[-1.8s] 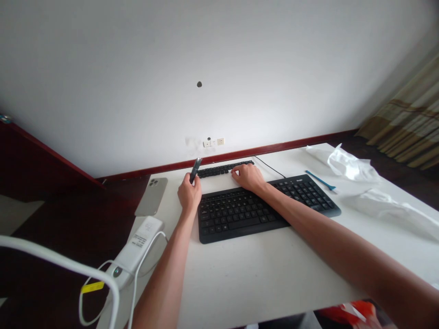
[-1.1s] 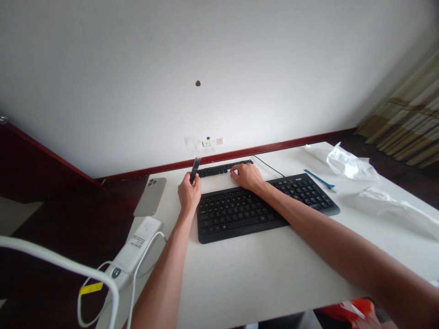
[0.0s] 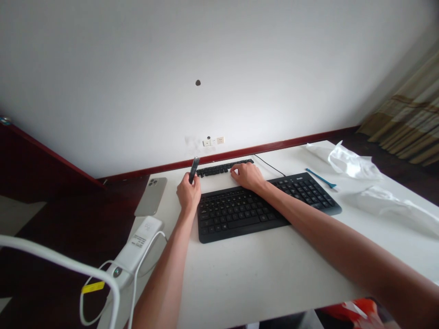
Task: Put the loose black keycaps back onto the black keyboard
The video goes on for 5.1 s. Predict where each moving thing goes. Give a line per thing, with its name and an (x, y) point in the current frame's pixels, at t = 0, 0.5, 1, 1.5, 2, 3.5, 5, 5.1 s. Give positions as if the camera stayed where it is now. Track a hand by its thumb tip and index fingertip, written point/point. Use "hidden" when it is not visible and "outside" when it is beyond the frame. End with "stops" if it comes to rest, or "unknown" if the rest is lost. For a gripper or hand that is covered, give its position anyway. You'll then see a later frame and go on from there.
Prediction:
dark keycap puller tool: (194, 169) (201, 171) (199, 170) (185, 169) (186, 168) (187, 168) (192, 169) (192, 169)
right hand: (234, 171)/(232, 172) (234, 172)/(232, 172) (234, 171)/(232, 172) (222, 174)/(219, 173) (205, 177)/(199, 174) (204, 176)/(203, 176) (209, 174)/(208, 175) (208, 174)/(206, 174)

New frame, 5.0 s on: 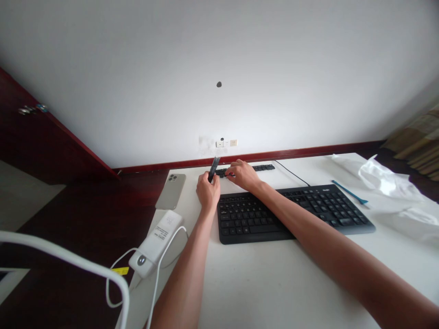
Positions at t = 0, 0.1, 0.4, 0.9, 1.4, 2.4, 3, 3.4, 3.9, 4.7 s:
dark keycap puller tool: (213, 168) (213, 168) (213, 169) (208, 168) (209, 167) (214, 169) (212, 169) (209, 167) (264, 186) (298, 174)
left hand: (214, 175)/(214, 176) (214, 175)/(214, 176) (214, 175)/(215, 176) (211, 173)/(213, 175) (212, 174)/(213, 175) (215, 175)/(217, 177) (214, 174)/(216, 175) (212, 172)/(213, 172) (254, 191)/(255, 182) (286, 216)/(273, 202)
right hand: (229, 175)/(227, 176) (228, 175)/(226, 175) (226, 178)/(222, 176) (223, 181)/(216, 176) (224, 179)/(219, 175) (227, 177)/(226, 177) (256, 174)/(255, 174) (257, 173)/(256, 174) (270, 194)/(259, 180) (299, 169)/(293, 175)

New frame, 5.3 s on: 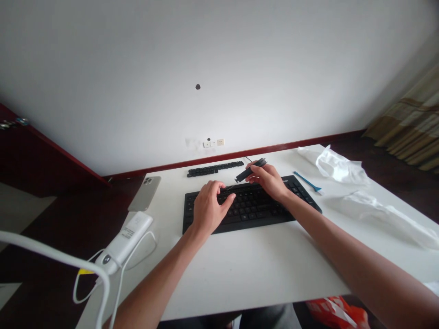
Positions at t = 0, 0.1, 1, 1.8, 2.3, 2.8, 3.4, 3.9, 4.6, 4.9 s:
dark keycap puller tool: (250, 170) (250, 170) (246, 173) (238, 179) (238, 180) (239, 180) (242, 179) (242, 179) (255, 167) (251, 172)
left hand: (231, 194)/(225, 191) (229, 193)/(225, 192) (231, 193)/(225, 202) (228, 191)/(225, 202) (228, 192)/(228, 187) (228, 192)/(226, 186) (229, 193)/(225, 197) (228, 193)/(224, 198) (248, 223)/(240, 197) (249, 229)/(244, 198)
right hand: (251, 165)/(248, 168) (251, 166)/(247, 168) (248, 168)/(244, 171) (238, 177)/(235, 178) (238, 176)/(236, 179) (240, 174)/(239, 180) (241, 172)/(243, 184) (240, 174)/(241, 183) (250, 165)/(250, 170) (246, 169)/(249, 176)

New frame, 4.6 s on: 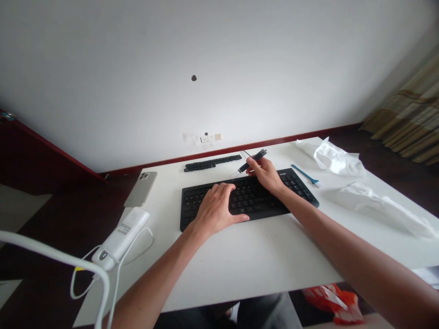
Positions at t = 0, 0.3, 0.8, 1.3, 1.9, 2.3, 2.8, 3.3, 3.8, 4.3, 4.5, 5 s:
dark keycap puller tool: (252, 161) (248, 165) (246, 167) (245, 168) (242, 169) (236, 174) (245, 169) (231, 172) (237, 168) (235, 174) (235, 175) (231, 175)
left hand: (246, 217)/(237, 191) (246, 222)/(241, 192) (245, 222)/(239, 195) (242, 211)/(237, 190) (226, 196)/(230, 193) (226, 195)/(228, 195) (227, 196)/(229, 195) (226, 196)/(228, 195) (230, 196)/(229, 195) stops
right hand: (247, 158)/(247, 163) (243, 162)/(246, 169) (240, 166)/(246, 174) (238, 169)/(245, 177) (235, 178)/(234, 178) (232, 183)/(231, 182) (239, 171)/(238, 179) (225, 181)/(231, 183) (228, 178)/(232, 181) (228, 191)/(230, 189) (228, 192)/(229, 191) (225, 190)/(232, 192)

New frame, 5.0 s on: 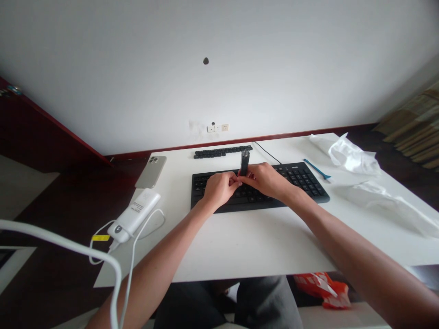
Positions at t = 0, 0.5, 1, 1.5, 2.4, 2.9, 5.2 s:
dark keycap puller tool: (244, 164) (251, 162) (257, 161) (251, 165) (256, 162) (260, 161) (177, 145)
left hand: (241, 182)/(237, 184) (241, 183)/(240, 182) (242, 183)/(241, 181) (242, 182)/(240, 184) (245, 182)/(242, 184) (244, 183)/(242, 183) (182, 148)/(186, 151)
right hand: (237, 178)/(243, 181) (240, 177)/(244, 179) (245, 177)/(244, 177) (243, 181)/(239, 181) (246, 180)/(241, 178) (249, 179)/(245, 178) (255, 159)/(252, 159)

